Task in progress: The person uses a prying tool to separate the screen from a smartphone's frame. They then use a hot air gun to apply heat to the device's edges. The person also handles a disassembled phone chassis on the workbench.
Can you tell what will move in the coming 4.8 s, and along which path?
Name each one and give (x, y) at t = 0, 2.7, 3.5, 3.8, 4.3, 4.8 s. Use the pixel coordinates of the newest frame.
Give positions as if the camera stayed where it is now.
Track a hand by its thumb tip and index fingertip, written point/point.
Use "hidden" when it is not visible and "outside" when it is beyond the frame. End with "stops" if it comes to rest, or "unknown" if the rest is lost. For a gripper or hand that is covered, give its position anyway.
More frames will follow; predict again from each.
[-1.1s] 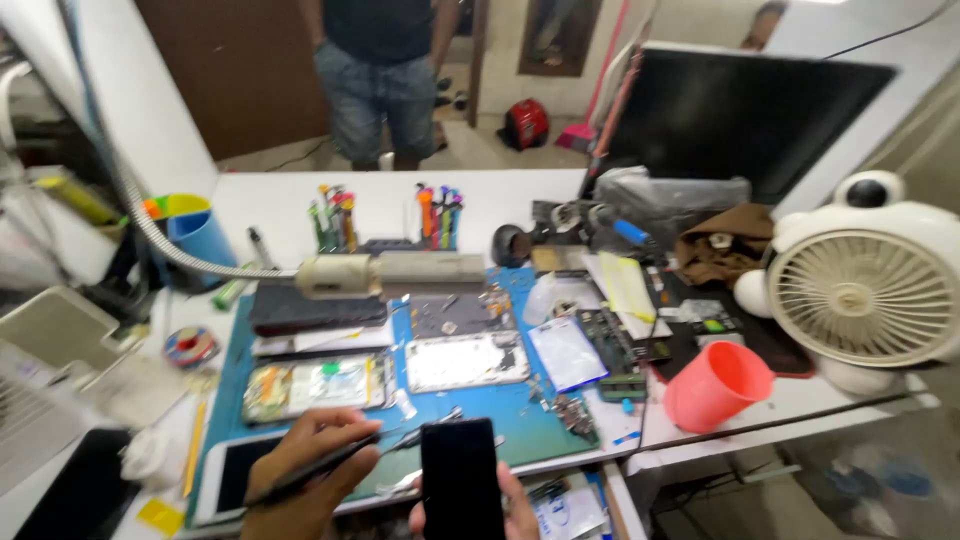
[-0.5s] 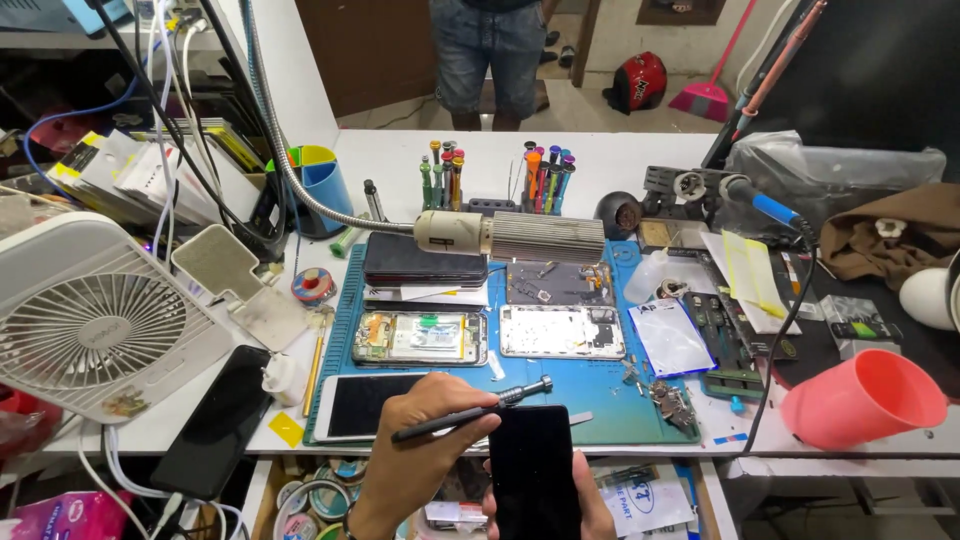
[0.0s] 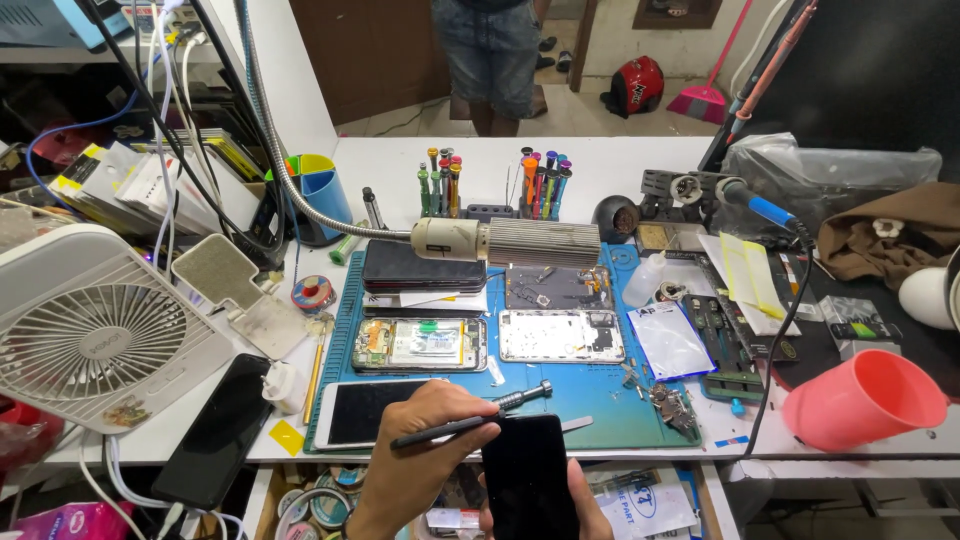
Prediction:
black smartphone: (528, 480) (545, 471) (540, 449) (539, 463) (530, 471) (526, 473)
black-handled prying knife: (446, 432) (448, 423) (420, 407) (441, 405) (453, 414) (450, 415)
left hand: (497, 430)/(499, 409) (460, 431)/(475, 394) (471, 391)/(462, 371) (488, 399)/(489, 383) (500, 412)/(506, 399) (501, 414)/(505, 400)
right hand: (573, 458)/(481, 476) (590, 463)/(520, 450) (578, 438)/(497, 441) (580, 446)/(494, 459) (578, 455)/(508, 449) (572, 457)/(502, 452)

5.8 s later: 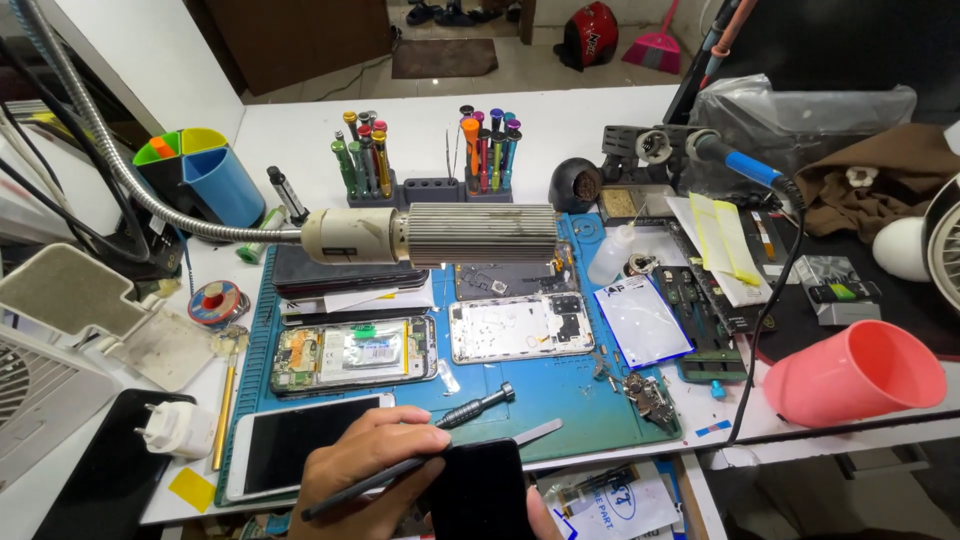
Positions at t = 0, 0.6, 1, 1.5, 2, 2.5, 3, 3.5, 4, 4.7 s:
black smartphone: (485, 500) (484, 506) (484, 505) (488, 498) (484, 499) (482, 500) (479, 502) (536, 493) (542, 505) (493, 532)
black-handled prying knife: (369, 484) (370, 476) (367, 472) (357, 454) (382, 457) (378, 469) (369, 465) outside outside outside
left hand: (440, 462)/(445, 442) (440, 464)/(444, 445) (433, 461)/(438, 441) (415, 442)/(423, 429) (435, 453)/(443, 432) (436, 459)/(444, 439) (425, 462)/(438, 443) outside/(403, 539) outside (402, 529)/(402, 496)

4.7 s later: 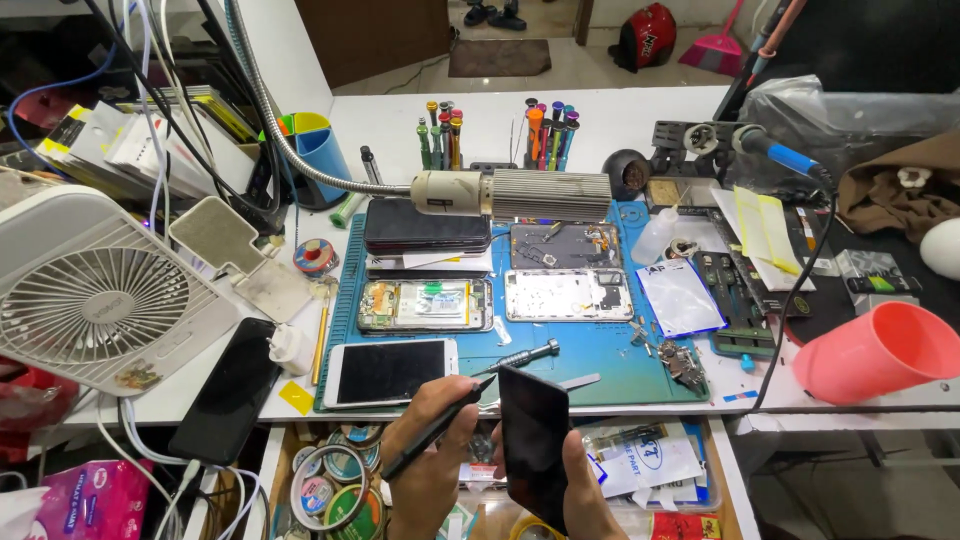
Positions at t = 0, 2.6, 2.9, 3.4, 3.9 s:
black smartphone: (534, 447) (571, 400) (566, 413) (525, 440) (535, 424)
black-handled prying knife: (437, 429) (507, 414) hidden hidden hidden
left hand: (471, 409)/(472, 387) (506, 439)/(503, 386) (570, 397)/(568, 317) (555, 317)/(542, 307) (551, 316)/(537, 311)
right hand: (576, 429)/(499, 430) (618, 398)/(533, 386) (619, 383)/(530, 379) (574, 430)/(485, 420) (585, 417)/(493, 411)

